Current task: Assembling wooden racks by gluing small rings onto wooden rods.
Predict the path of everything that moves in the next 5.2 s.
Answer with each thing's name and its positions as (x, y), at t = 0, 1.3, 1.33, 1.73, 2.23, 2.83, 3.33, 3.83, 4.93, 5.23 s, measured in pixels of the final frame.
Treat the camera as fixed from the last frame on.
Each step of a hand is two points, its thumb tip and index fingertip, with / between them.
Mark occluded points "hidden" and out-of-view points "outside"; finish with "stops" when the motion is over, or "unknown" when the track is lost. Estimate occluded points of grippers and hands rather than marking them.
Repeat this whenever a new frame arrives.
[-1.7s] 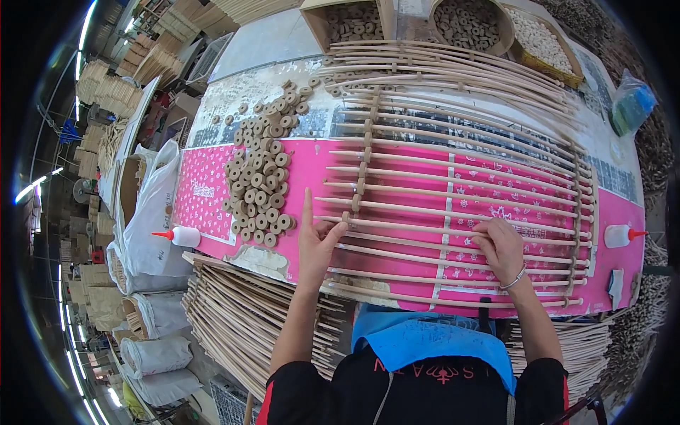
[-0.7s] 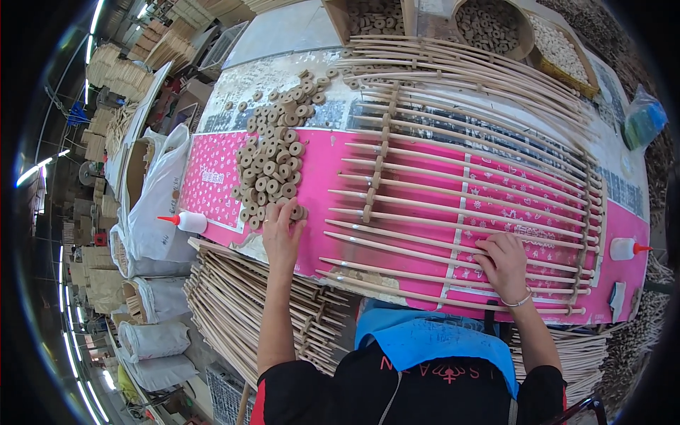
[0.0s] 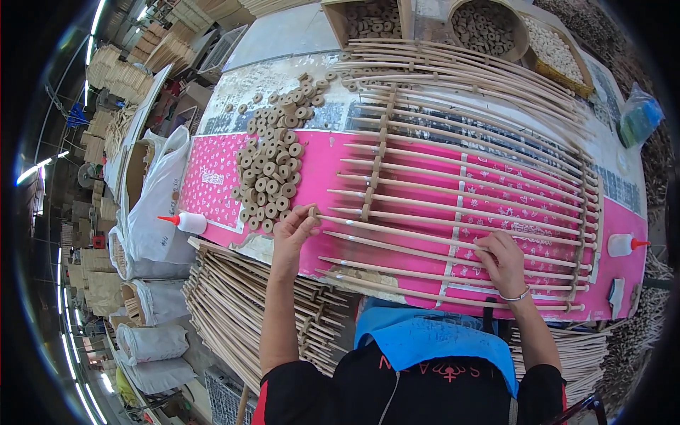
pointed wooden rod: (455, 260) (455, 260) (455, 260) (454, 259) (455, 258) (454, 259) (456, 261) (463, 262) (474, 266) (466, 261)
small brown ring: (313, 212) (366, 231) stops
small brown ring: hidden hidden hidden (299, 212) (299, 216) (331, 233) (347, 243) (360, 243) (340, 245) (361, 243)
left hand: (315, 219)/(316, 205) (321, 227)/(309, 207) (315, 226)/(305, 207) (303, 228)/(297, 204) (301, 221)/(299, 209) (325, 236)/(312, 213) (344, 246)/(306, 214) (356, 248)/(321, 213) (337, 256)/(336, 238) (334, 243)/(332, 222)
right hand: (480, 251)/(483, 244) (474, 248)/(482, 245) (475, 248)/(481, 245) (475, 257)/(481, 251) (470, 266)/(473, 260) (469, 266)/(473, 259) (468, 266)/(472, 260) (469, 268)/(475, 260) (449, 264)/(455, 258) (472, 270)/(478, 260)

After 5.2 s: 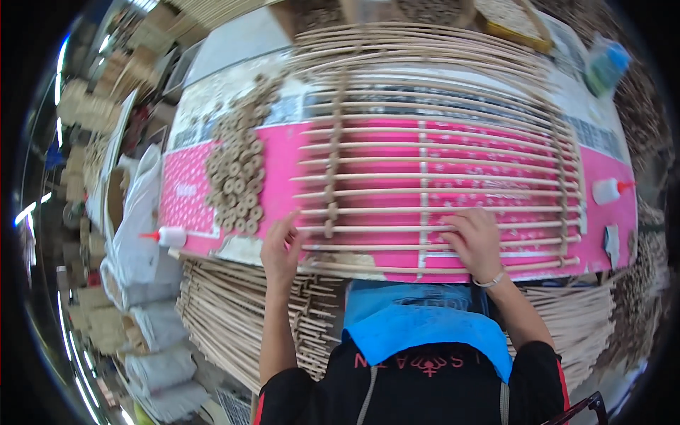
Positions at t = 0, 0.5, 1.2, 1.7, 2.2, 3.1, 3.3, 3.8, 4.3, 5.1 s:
pointed wooden rod: (438, 271) (438, 271) (438, 271) (438, 271) (438, 271) (438, 271) (438, 271) (431, 263) (425, 249) (428, 253)
pointed wooden rod: (438, 248) (429, 244) (429, 238) (428, 237) (428, 242) (430, 239) (425, 235) stops
pointed wooden rod: (438, 228) (424, 221) stops
small brown ring: hidden (247, 229) (271, 237) (297, 240) (311, 243) (325, 247) stops
small brown ring: hidden hidden hidden hidden hidden (252, 214) (252, 214) (252, 215) (266, 234) (306, 252)
left hand: (301, 233)/(295, 213) (258, 236)/(247, 222) (270, 240)/(272, 231) (297, 243)/(278, 223) (311, 249)/(270, 226) (278, 252)/(251, 236) (253, 245)/(237, 230) (256, 223)/(250, 208) (265, 238)/(266, 225) (303, 256)/(273, 232)
right hand: (446, 236)/(449, 225) (443, 251)/(445, 243) (450, 246)/(452, 239) (451, 247)/(452, 239) (450, 248)/(453, 242) (440, 247)/(446, 241) (442, 251)/(447, 241) (443, 274)/(447, 265) (450, 262)/(454, 255) (446, 267)/(450, 259)

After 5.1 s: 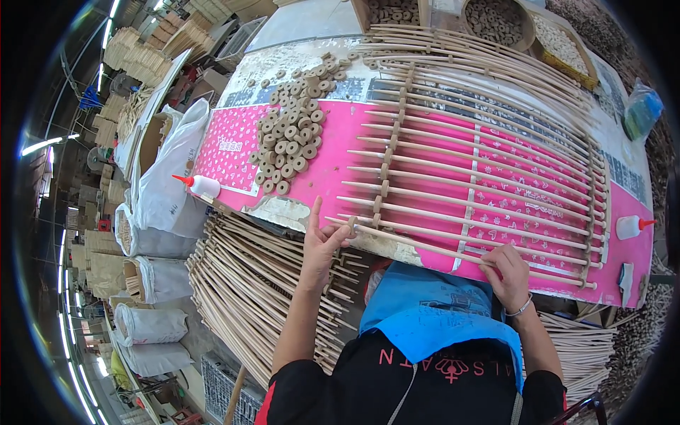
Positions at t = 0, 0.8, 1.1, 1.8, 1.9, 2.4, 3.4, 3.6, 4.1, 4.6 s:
white glue bottle with red nozzle: (204, 186) (204, 186) (204, 186) (204, 186) (203, 190) (198, 165) (196, 145) stops
small brown ring: (353, 224) (368, 235) hidden hidden hidden hidden hidden hidden hidden hidden
left hand: (349, 227)/(320, 200) (363, 241)/(324, 206) (357, 238)/(337, 210) (219, 201)/(192, 201) (225, 193)/(200, 192) (214, 170)/(197, 170) (205, 146)/(195, 148) (250, 105)/(242, 98) (303, 77)/(301, 71) (335, 82)/(330, 67)
right hand: (482, 268)/(488, 260) (476, 263)/(483, 259) (482, 262)/(487, 258) (489, 261)/(492, 249) (491, 262)/(494, 253) (499, 268)/(501, 261) (505, 279)/(505, 264) (503, 281)/(505, 269) (499, 278)/(499, 270) (496, 271)/(498, 264)

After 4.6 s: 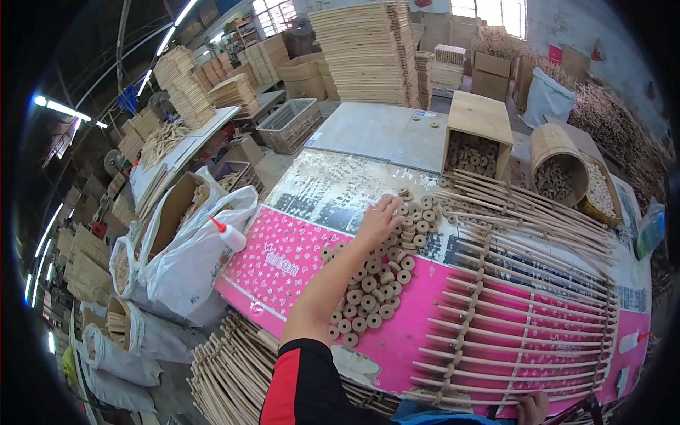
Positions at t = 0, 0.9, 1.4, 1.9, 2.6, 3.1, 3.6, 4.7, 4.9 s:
white glue bottle with red nozzle: (232, 237) (234, 234) (232, 235) (224, 224) (241, 224) stops
pointed wooden rod: (499, 403) (499, 403) hidden hidden (511, 402) (534, 404) (531, 403) (277, 209) (276, 207)
pointed wooden rod: (501, 391) (501, 391) (501, 391) (501, 391) (501, 391) (523, 392) (524, 391) (282, 211) (281, 208)
left hand: (405, 220)/(401, 200) (266, 237)/(256, 232) (245, 239)/(230, 240) (229, 238)/(223, 237) (459, 402)/(469, 396) (470, 403)/(483, 394) (472, 403)/(479, 396) (275, 226)/(271, 222) (279, 221)/(274, 219)
right hand: (522, 405)/(524, 399) (520, 403)/(522, 396) (525, 405)/(527, 397) (520, 404)/(523, 397) (511, 407)/(517, 399) (524, 410)/(533, 401) (537, 422)/(545, 417) (525, 377)/(527, 369) (525, 377)/(526, 370)

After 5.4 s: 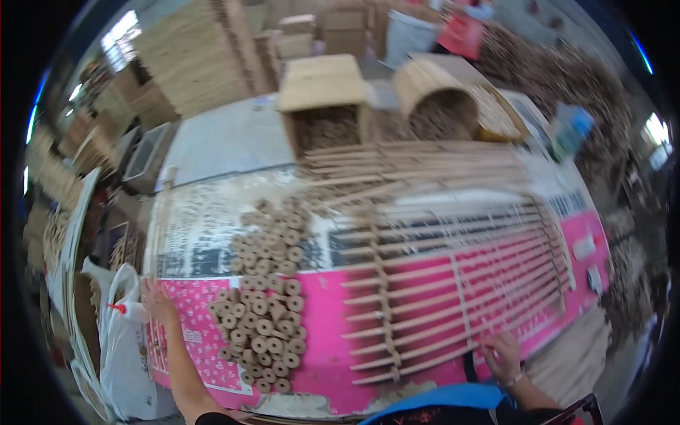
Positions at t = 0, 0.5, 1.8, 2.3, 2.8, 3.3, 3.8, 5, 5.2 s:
pointed wooden rod: (462, 353) (474, 335) (460, 321) (462, 319) (470, 307) (463, 305) (470, 304) (476, 307) (476, 308)
pointed wooden rod: (459, 340) (472, 322) (457, 311) (460, 310) (468, 298) (460, 296) (467, 295) (474, 298) (474, 298)
left hand: (159, 287)/(151, 276) (430, 321)/(444, 304) (432, 353)/(433, 338) (437, 353)/(435, 336) (435, 354)/(436, 340) (416, 344)/(419, 326) (429, 349)/(434, 329) (454, 348)/(449, 338) (450, 347)/(447, 336)
right hand: (485, 349)/(485, 346) (542, 315)/(540, 318) (526, 318)/(524, 318) (524, 318)/(523, 317) (529, 315)/(528, 311) stops

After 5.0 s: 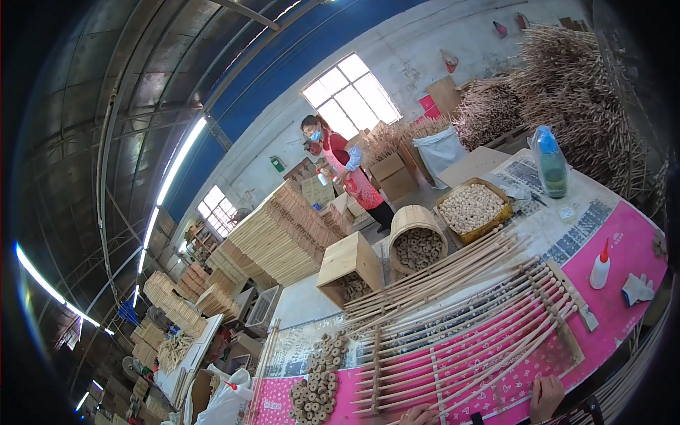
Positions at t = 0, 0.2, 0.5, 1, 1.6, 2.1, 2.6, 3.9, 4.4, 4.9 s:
pointed wooden rod: (480, 386) (481, 386) (475, 381) (381, 340) (265, 347) (277, 369) (281, 373) hidden (274, 370) (274, 370)
pointed wooden rod: (476, 378) (476, 378) (470, 373) (374, 334) (260, 344) (272, 368) (276, 372) hidden (269, 371) (269, 371)
pointed wooden rod: (470, 385) (470, 385) (470, 385) (470, 385) (470, 385) (470, 385) (470, 385) (457, 384) (282, 336) (285, 369)
pointed wooden rod: hidden hidden hidden (462, 379) (462, 379) (462, 379) (462, 379) (453, 376) (278, 334) (280, 369)
left hand: (439, 419)/(437, 411) (437, 419)/(436, 410) (428, 413)/(428, 403) (350, 385)/(347, 380) (266, 354)/(262, 352) (282, 372)/(278, 371) (277, 382)/(275, 382) (429, 398)/(432, 389) (279, 356)/(278, 351) (288, 375)/(285, 372)
right hand: (538, 381)/(539, 380) (539, 380)/(540, 380) (539, 379)/(540, 382) (541, 379)/(543, 380) (551, 371)/(563, 367) (559, 370)/(567, 367) (576, 375)/(581, 372) (541, 377)/(543, 379) (561, 370)/(564, 368) (557, 369)/(565, 369)

